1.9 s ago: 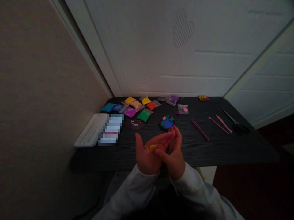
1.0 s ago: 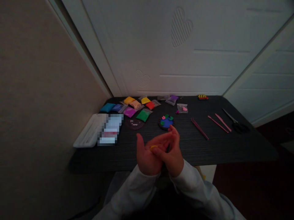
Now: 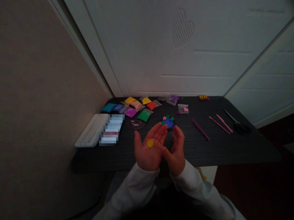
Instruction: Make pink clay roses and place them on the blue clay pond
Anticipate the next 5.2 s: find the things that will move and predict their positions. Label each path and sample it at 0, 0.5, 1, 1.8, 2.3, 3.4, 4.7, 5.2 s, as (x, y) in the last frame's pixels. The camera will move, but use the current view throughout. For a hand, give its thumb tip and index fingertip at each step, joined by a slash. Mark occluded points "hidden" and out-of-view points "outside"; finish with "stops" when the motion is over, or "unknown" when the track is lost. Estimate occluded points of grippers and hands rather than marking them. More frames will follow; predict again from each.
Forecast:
yellow clay piece: (150, 143) (162, 146) (170, 142) (170, 141) (163, 138) (165, 138) stops
left hand: (138, 132)/(160, 125) (141, 134)/(157, 121) (165, 147)/(168, 141) (166, 147)/(168, 139) (163, 141)/(164, 137) stops
right hand: (161, 147)/(174, 129) (164, 149)/(163, 145) (172, 146)/(170, 141) (173, 146)/(172, 142) (174, 146)/(171, 141) (170, 141)/(168, 139) (168, 143)/(165, 137) (168, 144)/(165, 137)

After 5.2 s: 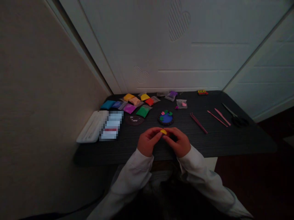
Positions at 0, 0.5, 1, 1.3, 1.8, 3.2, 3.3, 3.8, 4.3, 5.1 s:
yellow clay piece: (164, 131) (165, 132) (162, 130) (166, 133) (166, 134) (168, 134) (169, 134) (169, 137) (168, 136) (163, 133)
left hand: (162, 134)/(162, 130) (165, 136)/(164, 131) (162, 133)/(161, 130) (162, 135)/(164, 132) (162, 135)/(164, 132) (163, 138)/(168, 134) (164, 139)/(169, 135) (162, 137)/(168, 137) (163, 138)/(167, 138) (161, 134)/(160, 132)
right hand: (165, 137)/(163, 130) (167, 136)/(165, 133) (167, 136)/(164, 132) (166, 136)/(167, 131) (166, 137)/(166, 135) (167, 138)/(169, 129) (166, 138)/(169, 128) (164, 141)/(168, 127) (165, 140)/(168, 128) (167, 137)/(165, 134)

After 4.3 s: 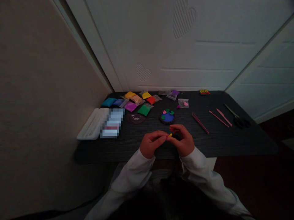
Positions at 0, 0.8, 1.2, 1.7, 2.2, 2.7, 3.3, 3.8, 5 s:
yellow clay piece: (170, 135) (165, 132) (166, 133) (158, 130) (156, 132) (155, 131) (154, 130) (146, 134) hidden
left hand: (165, 137)/(169, 137) (163, 133)/(162, 131) (165, 135)/(162, 133) (162, 133)/(158, 128) (155, 127)/(156, 130) (156, 127)/(153, 127) (157, 131)/(154, 119) (142, 122)/(148, 133) (153, 125)/(157, 131)
right hand: (166, 139)/(170, 127) (169, 136)/(167, 133) (167, 137)/(169, 130) (168, 136)/(169, 128) (169, 135)/(170, 128) (170, 134)/(170, 128) (172, 132)/(171, 127) (173, 132)/(171, 128) (175, 131)/(171, 128)

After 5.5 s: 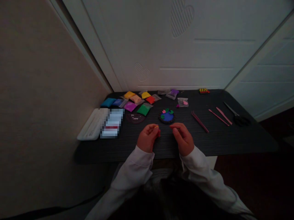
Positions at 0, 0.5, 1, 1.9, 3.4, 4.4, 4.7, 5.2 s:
yellow clay piece: (155, 126) (159, 128) (160, 128) (161, 130) (164, 132) (164, 135) (164, 131) (163, 132)
left hand: (158, 127)/(157, 126) (160, 129)/(159, 124) (161, 130)/(158, 128) (163, 131)/(164, 127) (163, 132)/(163, 132) (164, 133)/(160, 129) stops
right hand: (175, 130)/(170, 127) (174, 131)/(171, 127) (174, 130)/(170, 127) (175, 130)/(171, 127) (167, 135)/(165, 132) (167, 137)/(166, 136) (168, 135)/(168, 133) (169, 135)/(170, 134)

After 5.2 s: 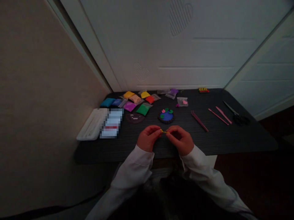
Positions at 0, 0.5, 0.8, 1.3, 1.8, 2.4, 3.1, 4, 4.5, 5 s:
yellow clay piece: (163, 131) (163, 132) (164, 131) (157, 131) (157, 131) (157, 131) (157, 131) hidden hidden (147, 126)
tiny yellow clay ball: hidden (179, 131) (179, 131) (180, 131) (180, 127) hidden hidden (162, 127) (149, 117) (157, 121)
left hand: (162, 131)/(159, 128) (162, 131)/(160, 128) (162, 132)/(161, 129) (158, 133)/(160, 129) (157, 133)/(160, 129) (156, 132)/(158, 129) (157, 132)/(159, 129) (154, 111)/(166, 105) (143, 100)/(152, 92) unknown
right hand: (169, 135)/(169, 133) (180, 128)/(180, 126) (180, 129)/(180, 124) (182, 128)/(182, 129) (181, 129)/(178, 126) (180, 129)/(178, 126) (179, 130)/(178, 125) (175, 140)/(170, 120) (238, 51)/(228, 37) (200, 112)/(195, 65)

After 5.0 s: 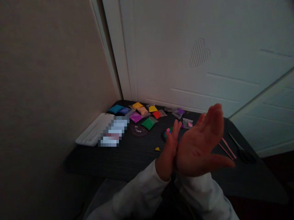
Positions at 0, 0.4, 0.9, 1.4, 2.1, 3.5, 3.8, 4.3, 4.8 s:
tiny yellow clay ball: (168, 146) (180, 156) (180, 155) (180, 155) hidden (165, 147) (163, 158) (165, 156) (158, 151)
right hand: (224, 157)/(220, 109) (256, 184)/(257, 117) (255, 177)/(253, 121) (256, 176)/(247, 125) (229, 157)/(215, 119) (168, 151)/(166, 147) (175, 152)/(171, 142) (196, 140)/(189, 125) (169, 172)/(162, 150)

